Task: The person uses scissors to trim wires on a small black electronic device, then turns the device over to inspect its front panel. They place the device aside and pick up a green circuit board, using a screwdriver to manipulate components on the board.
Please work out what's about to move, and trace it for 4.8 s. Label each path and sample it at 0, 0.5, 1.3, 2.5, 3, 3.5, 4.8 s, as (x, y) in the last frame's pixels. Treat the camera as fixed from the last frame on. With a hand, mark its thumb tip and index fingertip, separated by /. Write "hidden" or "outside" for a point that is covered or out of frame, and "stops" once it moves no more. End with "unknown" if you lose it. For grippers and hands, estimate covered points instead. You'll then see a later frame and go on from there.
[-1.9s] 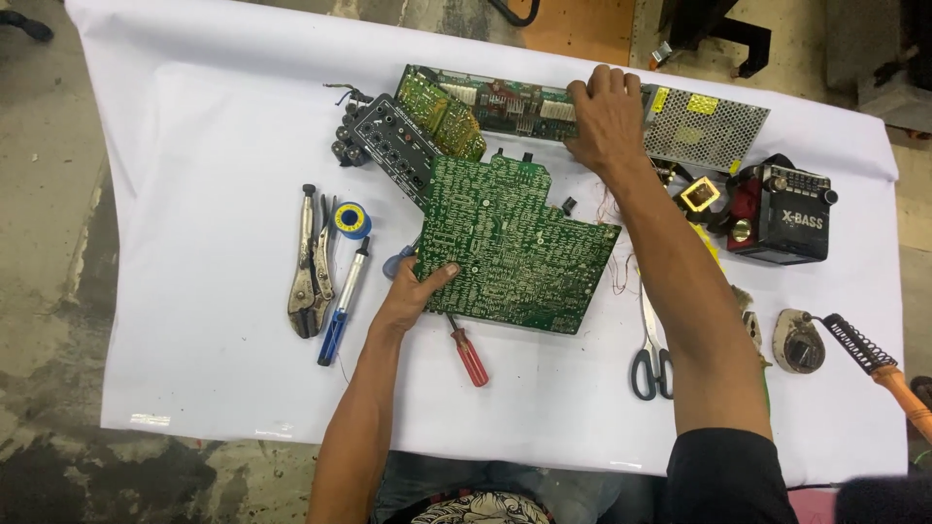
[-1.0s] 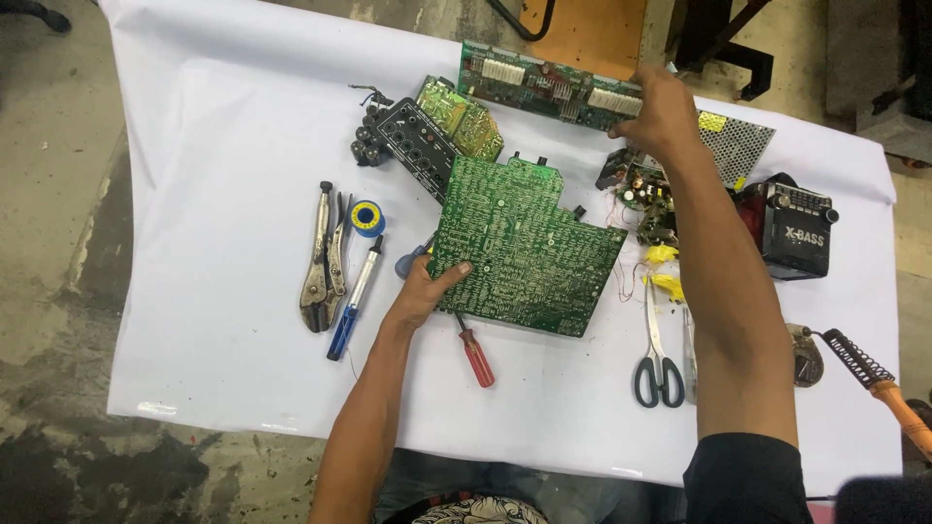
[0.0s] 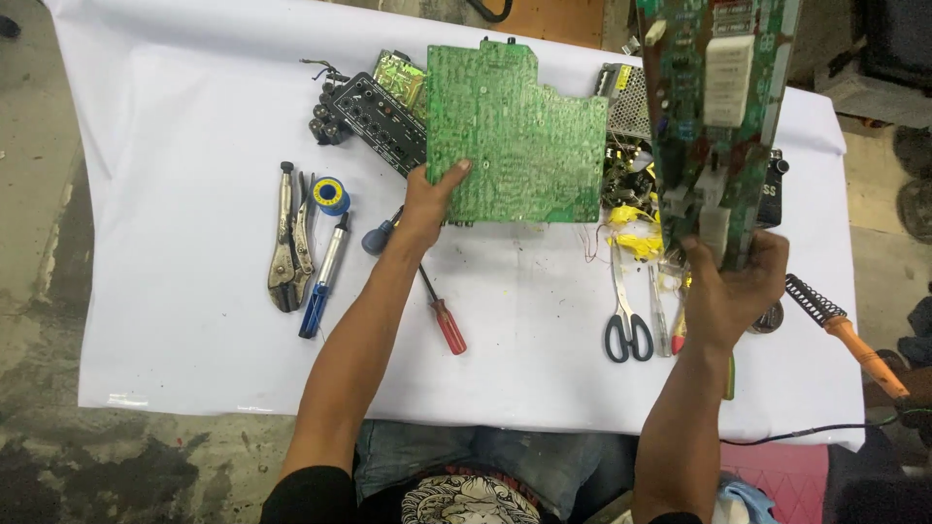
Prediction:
large green circuit board: (513, 138) (533, 97) (535, 104) (532, 117) (531, 140) stops
long narrow circuit board: (721, 124) (689, 198) (651, 236) (615, 254) (532, 291) (528, 276) (527, 280)
left hand: (469, 164)/(468, 161) (502, 99)/(469, 98) (496, 102)/(457, 69) (512, 99)/(501, 64) (471, 248)/(473, 231) (469, 249)/(469, 218) (447, 258)/(436, 261)
right hand: (691, 237)/(739, 245) (661, 294)/(706, 296) (649, 321)/(685, 321) (630, 328)/(658, 327) (609, 309)/(604, 321) (594, 301)/(586, 300) (471, 342)/(483, 317)

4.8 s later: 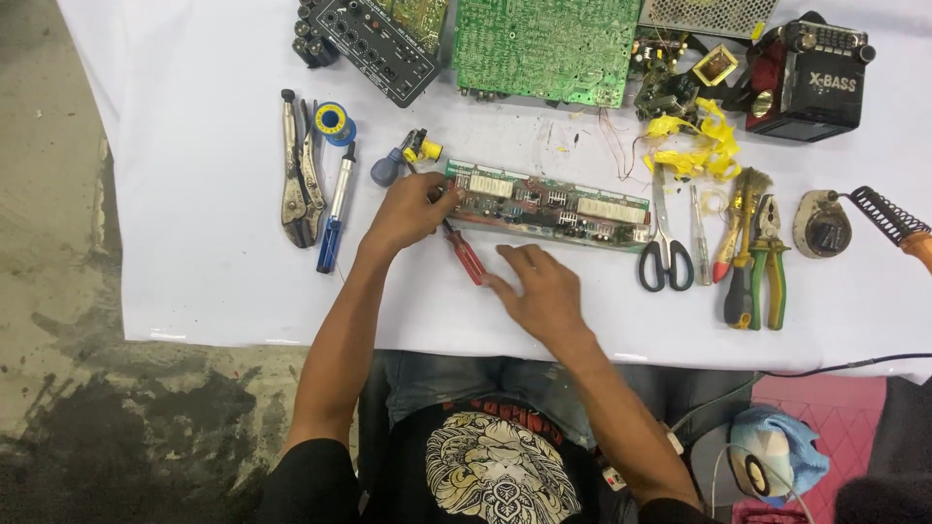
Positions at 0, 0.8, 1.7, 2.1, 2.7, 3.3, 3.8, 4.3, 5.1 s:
red-handled screwdriver: (459, 245) (375, 256) (374, 244) (374, 244) (371, 225) (376, 234) (379, 236) (380, 244) (413, 266)
stubby blue screwdriver: (389, 166) (359, 138) (344, 130) (353, 155) (397, 195) (411, 197) stops
black-handled scissors: (663, 236) (663, 236) (663, 236) (663, 236) (663, 236) (663, 236) (672, 232) (662, 236) (615, 249)
yellow and black screwdriver: (741, 262) (741, 262) (748, 260) (745, 259) (725, 251) (723, 247) (716, 253) stops
left hand: (459, 189)/(450, 194) (383, 169)/(365, 142) (358, 164)/(343, 147) (357, 163)/(336, 161) (407, 205)/(382, 193) (420, 215)/(382, 190) (417, 251)/(382, 221) (385, 259)/(366, 235) (422, 275)/(398, 264)
right hand: (487, 277)/(498, 250) (373, 297)/(381, 257) (729, 279)/(755, 266) (729, 291)/(757, 261) (714, 280)/(730, 252) (697, 277)/(710, 268) (646, 274)/(672, 259) (653, 274)/(672, 266) (610, 288)/(625, 258)

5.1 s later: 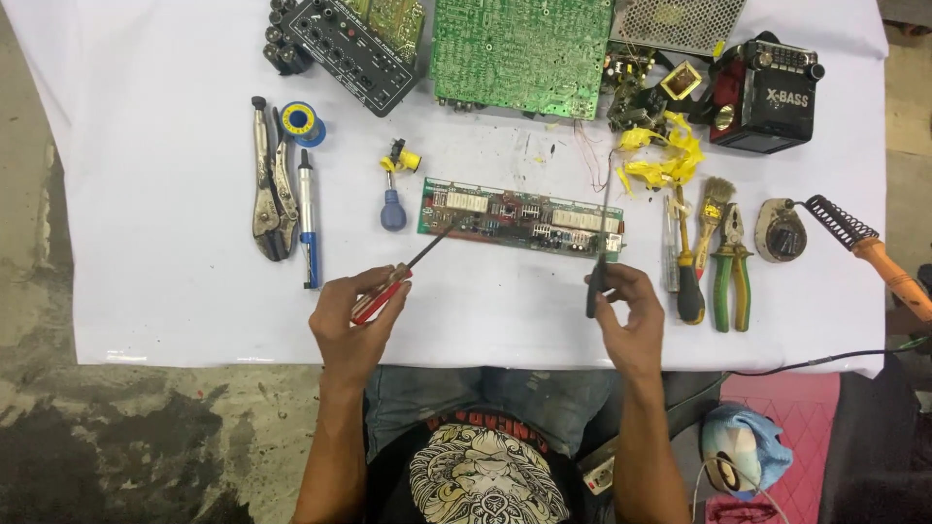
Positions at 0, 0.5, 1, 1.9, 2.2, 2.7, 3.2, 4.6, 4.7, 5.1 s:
red-handled screwdriver: (396, 278) (426, 254) (428, 253) (418, 270) (433, 281) (426, 232) (446, 239) (433, 233) (434, 233) (423, 236)
black-handled scissors: (600, 259) (495, 243) (475, 245) (479, 278) (509, 286) (650, 257) (614, 268) (630, 275) stops
left hand: (407, 288)/(383, 278) (442, 266)/(409, 240) (462, 242)/(442, 220) (436, 248)/(436, 249) (464, 263)/(467, 257) (457, 223)/(450, 207) (480, 223)/(480, 209) (474, 216)/(468, 225) (476, 215)/(470, 224) (467, 213)/(462, 222)
right hand: (591, 295)/(605, 266) (502, 287)/(514, 237) (489, 287)/(490, 246) (464, 314)/(516, 238) (496, 285)/(514, 238) (630, 234)/(630, 220) (604, 249)/(584, 237) (615, 251)/(606, 249) stops

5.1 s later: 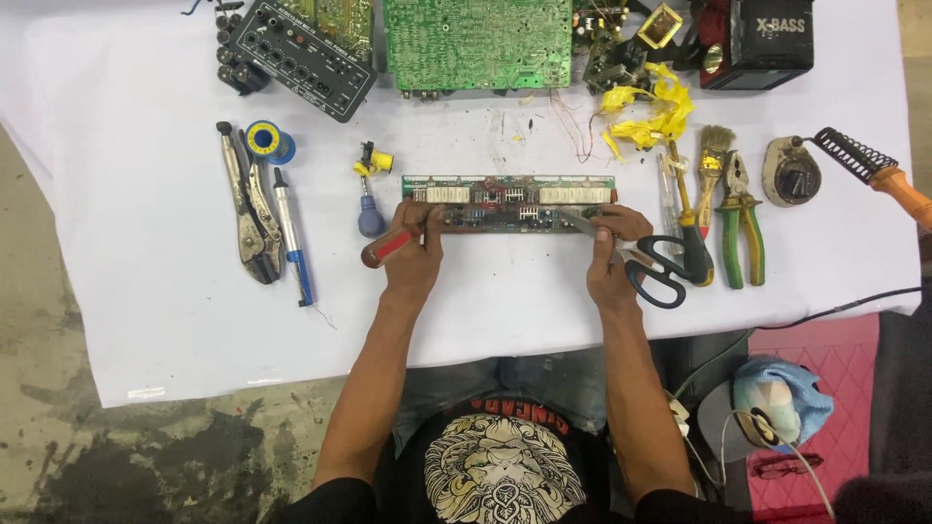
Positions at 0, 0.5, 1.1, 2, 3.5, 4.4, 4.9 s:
red-handled screwdriver: (403, 237) (407, 239) (407, 241) (411, 240) (419, 242) (437, 241) (436, 244)
black-handled scissors: (620, 247) (622, 246) (619, 250) (620, 251) (624, 256) (588, 231) (591, 233)
left hand: (440, 209)/(437, 219) (441, 209)/(436, 222) (446, 210)/(443, 224) (447, 211)/(444, 222) (451, 214)/(445, 225) (466, 215)/(463, 223) (465, 215)/(464, 218)
right hand: (606, 225)/(594, 224) (607, 225)/(594, 223) (600, 229)/(592, 231) (601, 230)/(592, 230) (611, 236)/(596, 230) (571, 213)/(564, 214) (564, 218)/(559, 209)

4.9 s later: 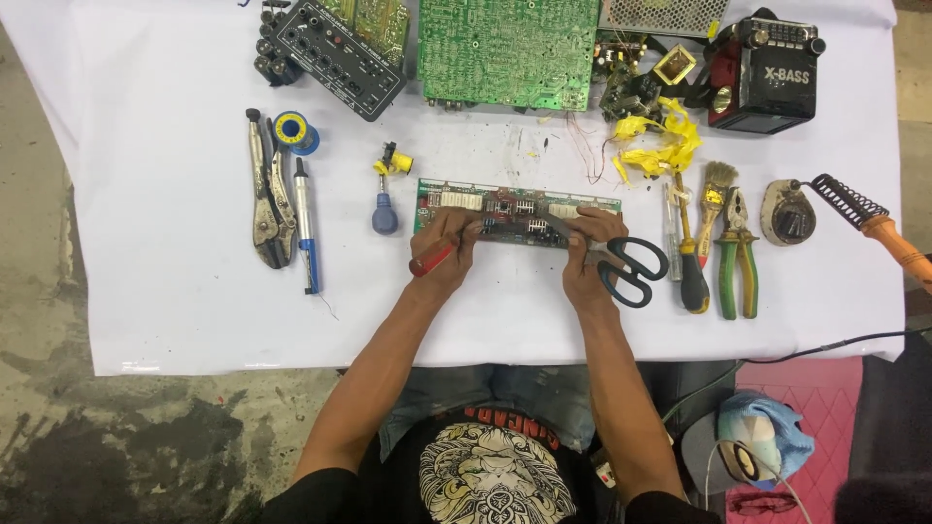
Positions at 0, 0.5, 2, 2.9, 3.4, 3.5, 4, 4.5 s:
red-handled screwdriver: (449, 246) (453, 250) (451, 226) (431, 220) (448, 230) stops
black-handled scissors: (599, 250) (591, 247) (602, 249) (615, 235) (605, 244) (604, 243) (606, 247) (645, 251)
right hand: (574, 234)/(569, 225) (567, 231)/(566, 222) (586, 231)/(574, 223) (599, 218)/(577, 217) (586, 228)/(575, 226) (586, 226)/(575, 225) (590, 229)/(577, 225) (627, 232)/(607, 229)

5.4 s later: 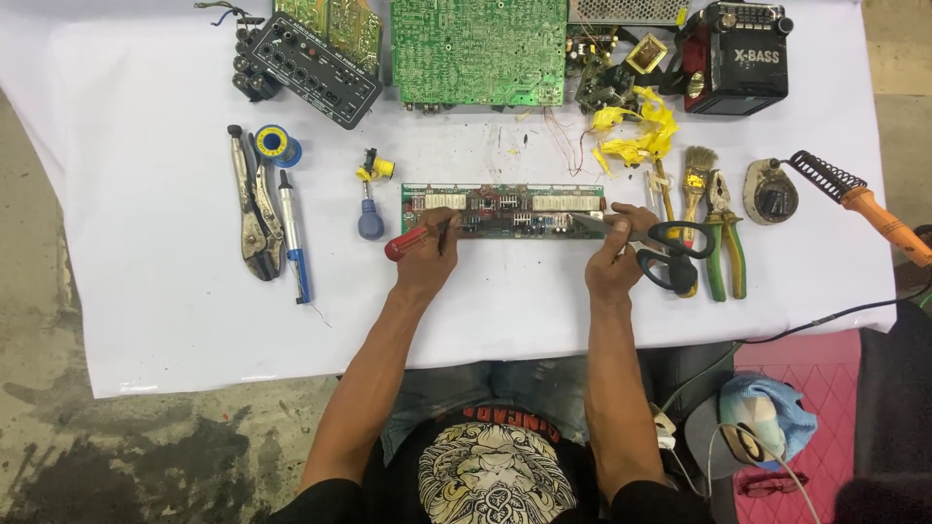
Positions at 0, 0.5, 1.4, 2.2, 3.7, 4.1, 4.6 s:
red-handled screwdriver: (425, 230) (426, 231) (430, 239) (434, 241) (447, 246) (434, 243) (431, 239)
black-handled scissors: (636, 243) (629, 242) (607, 243) (586, 236) (590, 240) (631, 240) (625, 242)
left hand: (459, 220)/(455, 219) (459, 218)/(454, 220) (464, 219)/(462, 218) (465, 220)/(465, 213) (487, 226)/(491, 219) (471, 221)/(472, 214) (472, 223)/(473, 217)
right hand: (627, 221)/(607, 223) (618, 222)/(602, 224) (598, 228)/(584, 227) (561, 222)/(555, 218) (571, 224)/(556, 225) (619, 222)/(604, 221) (610, 225)/(595, 227)

